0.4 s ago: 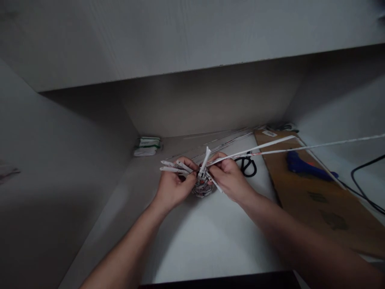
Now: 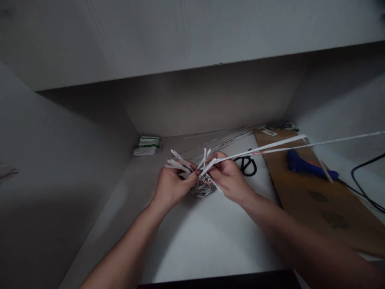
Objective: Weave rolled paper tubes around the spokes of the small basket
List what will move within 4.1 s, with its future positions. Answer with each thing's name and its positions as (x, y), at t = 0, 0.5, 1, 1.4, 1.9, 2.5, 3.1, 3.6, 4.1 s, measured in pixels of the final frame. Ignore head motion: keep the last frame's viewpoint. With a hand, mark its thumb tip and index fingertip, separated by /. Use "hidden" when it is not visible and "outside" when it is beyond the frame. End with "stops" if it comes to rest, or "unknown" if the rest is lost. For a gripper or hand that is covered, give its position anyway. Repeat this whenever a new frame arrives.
small woven paper basket: (203, 185) (202, 187) (195, 187) (191, 191) (191, 192) (192, 192) (197, 191) (200, 191) (201, 193)
long bent rolled paper tube: (277, 143) (268, 133) (252, 124) (250, 138) (229, 130) (236, 117) (250, 134) (231, 115) (257, 150)
long straight rolled paper tube: (304, 146) (301, 136) (279, 114) (265, 131) hidden hidden hidden hidden hidden
left hand: (198, 171)/(198, 171) (196, 176)/(197, 173) (186, 175)/(189, 171) (184, 175)/(187, 172) (186, 172)/(189, 170) (188, 174)/(193, 171) (190, 172)/(195, 168) (194, 174)/(202, 171) (197, 176)/(204, 174)
right hand: (204, 166)/(209, 166) (202, 161)/(206, 167) (265, 121)/(263, 123) (277, 109)/(265, 119) (196, 172)/(194, 170) (199, 169)/(195, 168) (202, 170)/(196, 169) (205, 163)/(207, 168) (201, 167)/(204, 168)

